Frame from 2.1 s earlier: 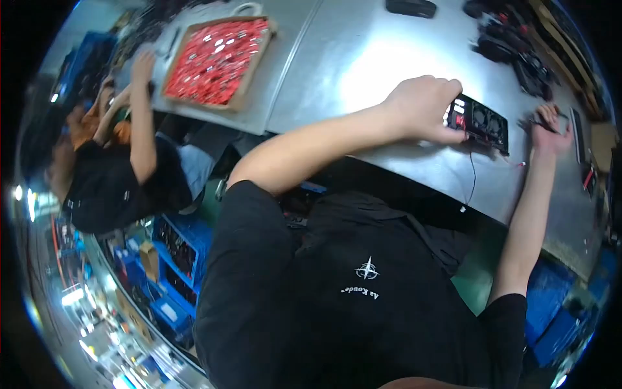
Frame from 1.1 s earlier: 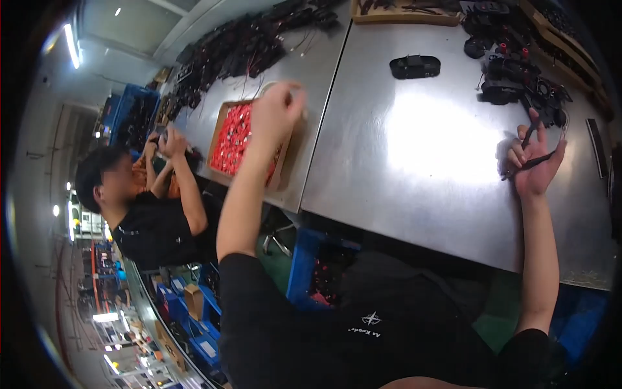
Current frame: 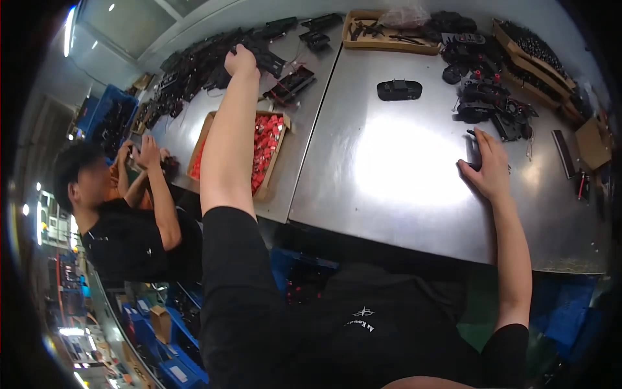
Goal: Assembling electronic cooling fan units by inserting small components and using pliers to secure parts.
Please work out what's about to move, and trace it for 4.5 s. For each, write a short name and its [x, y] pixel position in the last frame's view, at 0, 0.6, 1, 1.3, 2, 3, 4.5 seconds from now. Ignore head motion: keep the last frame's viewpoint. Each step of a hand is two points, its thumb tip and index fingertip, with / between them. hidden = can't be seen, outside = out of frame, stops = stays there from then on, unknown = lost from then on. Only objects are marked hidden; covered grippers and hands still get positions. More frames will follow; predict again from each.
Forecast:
black dual-fan unit with red wires: [260, 56] [190, 108] [295, 262] [350, 299] [329, 254] [419, 127] [412, 140]
black-handled cutting pliers: [474, 156] [486, 156] [494, 157] stops
left hand: [238, 42]/[239, 45] [169, 120]/[173, 100] [265, 239]/[289, 236] [329, 272]/[366, 273] [290, 233]/[337, 219] [409, 113]/[423, 109] [402, 121]/[419, 125]
right hand: [466, 162]/[477, 128] [474, 155]/[476, 134] [273, 166]/[263, 160] [251, 150]/[248, 148] [257, 132]/[254, 117] [425, 167]/[429, 159] [421, 175]/[424, 164]

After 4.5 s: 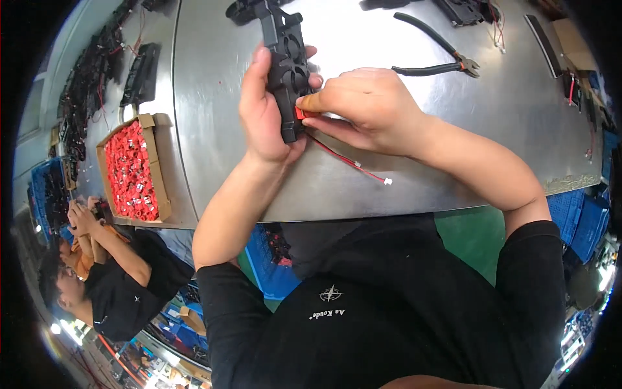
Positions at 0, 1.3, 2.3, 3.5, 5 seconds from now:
black dual-fan unit with red wires: [286, 70] [375, 115] [378, 116] [380, 115] [369, 119]
red connector with metal pins: [300, 108] hidden [356, 130] hidden [346, 133]
left hand: [255, 53]/[291, 41] [380, 118]/[378, 94] [347, 111]/[350, 69] [348, 158]/[344, 126] [350, 161]/[328, 134]
right hand: [316, 122]/[311, 107] [368, 130]/[328, 140] [379, 147]/[376, 80] [384, 144]/[371, 80] [372, 146]/[375, 82]

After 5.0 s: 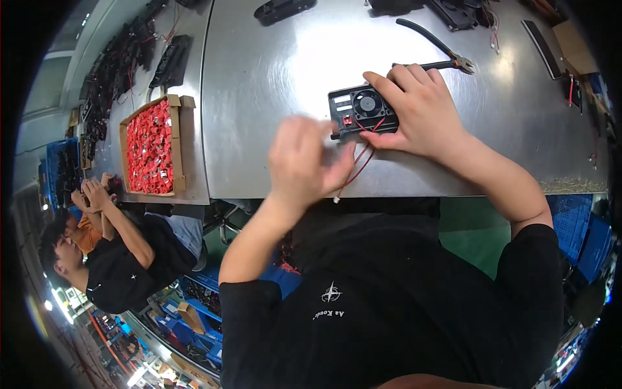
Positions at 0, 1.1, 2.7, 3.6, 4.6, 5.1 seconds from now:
black dual-fan unit with red wires: [367, 109] [405, 77] [397, 86] [387, 97] [370, 95] [367, 95]
red connector with metal pins: [347, 121] hidden hidden [347, 107] hidden hidden
small red retaining piece: hidden hidden [154, 114] [390, 54] [353, 100] [352, 102]
left hand: [349, 145]/[329, 118] [402, 107]/[381, 65] [400, 90]/[384, 52] [375, 127]/[367, 72] [363, 115]/[359, 72] [364, 116]/[364, 71]
right hand: [370, 134]/[373, 76] [345, 56]/[301, 20] [151, 121]/[157, 116] [401, 56]/[390, 47] [369, 109]/[362, 100] [367, 107]/[358, 99]

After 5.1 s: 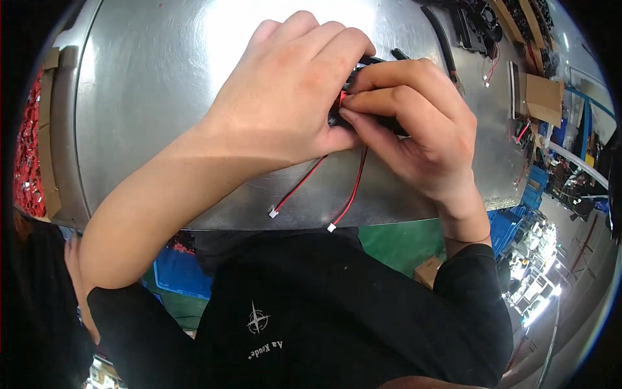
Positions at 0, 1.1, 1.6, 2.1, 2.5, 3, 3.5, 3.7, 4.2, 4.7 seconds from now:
black dual-fan unit with red wires: [369, 95] hidden [377, 92] [383, 92] [387, 96] [379, 106] [381, 102] [362, 108] [367, 104] [350, 111]
black-handled cutting pliers: [439, 56] [439, 56] [439, 56] [439, 56] [439, 62] [503, 80] [443, 127] [437, 161] [419, 98] [394, 96]
small red retaining piece: [344, 98] [340, 101] [342, 98] [341, 97] [343, 97] [336, 109] [353, 107] [347, 111] [344, 109] [329, 115]
right hand: [360, 110]/[363, 101] [359, 113]/[357, 102] [359, 126]/[358, 106] [366, 134]/[357, 106] [445, 69]/[443, 26] [536, 67]/[519, 11] [606, 176]/[519, 88] [601, 196]/[501, 114] [537, 26]/outside [491, 2]/outside

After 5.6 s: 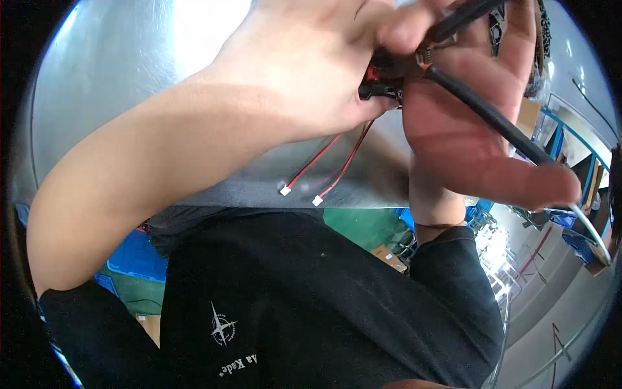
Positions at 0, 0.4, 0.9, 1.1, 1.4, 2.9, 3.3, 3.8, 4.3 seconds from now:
black dual-fan unit with red wires: [384, 78] [407, 76] [404, 66] [404, 68] hidden [402, 75] [399, 76] [410, 101] [404, 105]
black-handled cutting pliers: [452, 56] [503, 93] [451, 104] [454, 100] [454, 103] [452, 98] [480, 96] [479, 86] [503, 82]

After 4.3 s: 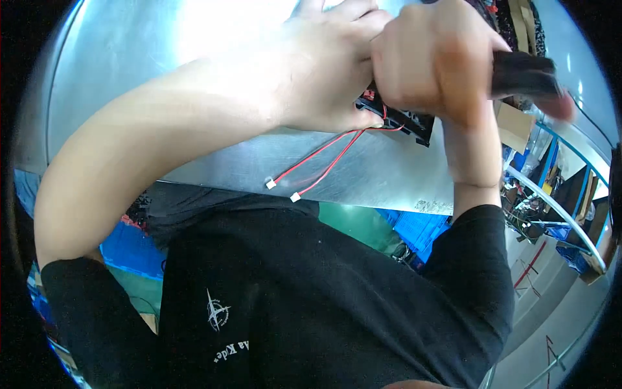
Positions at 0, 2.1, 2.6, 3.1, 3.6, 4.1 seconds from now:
black dual-fan unit with red wires: [394, 107] [376, 68] [370, 84] [367, 86] [361, 81] [378, 72]
black-handled cutting pliers: [476, 73] [490, 107] [483, 118] [509, 128] [506, 149] [506, 113]
left hand: [386, 121]/[371, 56] [363, 108]/[398, 40] [369, 122]/[396, 59] [367, 120]/[387, 61] [356, 114]/[378, 70] [363, 105]/[394, 48]
right hand: [588, 81]/[460, 102] [535, 147]/[532, 104] [552, 205]/[545, 148] [570, 180]/[520, 95] [526, 113]/[481, 61] [562, 106]/[504, 97]

